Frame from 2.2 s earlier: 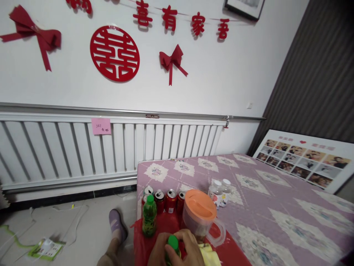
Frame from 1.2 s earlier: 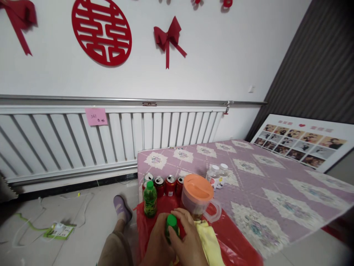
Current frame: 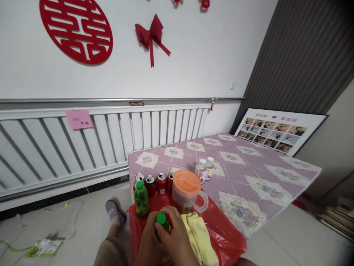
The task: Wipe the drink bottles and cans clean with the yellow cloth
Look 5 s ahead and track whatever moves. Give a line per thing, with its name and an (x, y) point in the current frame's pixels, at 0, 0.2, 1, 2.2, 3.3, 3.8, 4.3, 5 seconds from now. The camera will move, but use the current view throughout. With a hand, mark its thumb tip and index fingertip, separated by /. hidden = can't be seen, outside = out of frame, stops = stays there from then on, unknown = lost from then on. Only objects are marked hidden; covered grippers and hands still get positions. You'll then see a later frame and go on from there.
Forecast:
green bottle cap: (161, 218) (161, 218) (159, 219) (158, 220) (161, 218) (161, 218) (161, 218) (184, 220)
yellow cloth: (199, 238) (199, 238) (199, 238) (234, 216) (226, 231) stops
right hand: (161, 226)/(159, 212) (164, 228)/(163, 208) (213, 226)/(211, 217) (235, 227)/(229, 213) (161, 225)/(161, 207) (161, 224)/(163, 204) (161, 225)/(161, 206) (182, 223)/(180, 215)

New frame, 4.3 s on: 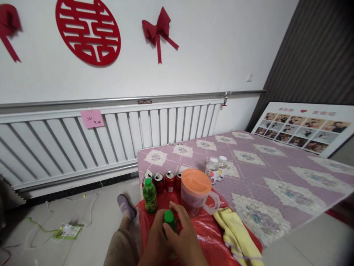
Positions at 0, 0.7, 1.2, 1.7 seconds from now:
green bottle cap: (169, 216) (192, 221) (217, 239) (209, 239)
left hand: (174, 224)/(173, 217) (173, 233)/(170, 214) stops
right hand: (169, 223)/(168, 205) (191, 223)/(189, 215) (220, 245)/(213, 237) (214, 242)/(208, 233)

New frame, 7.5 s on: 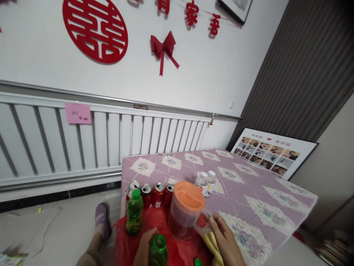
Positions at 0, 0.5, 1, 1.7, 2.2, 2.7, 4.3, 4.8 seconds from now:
clear pitcher with orange lid: (186, 211) (185, 210) (184, 209) (193, 222) (202, 235) (194, 236) stops
right hand: (209, 215)/(205, 216) (202, 208)/(201, 219) (201, 204)/(202, 216) unknown

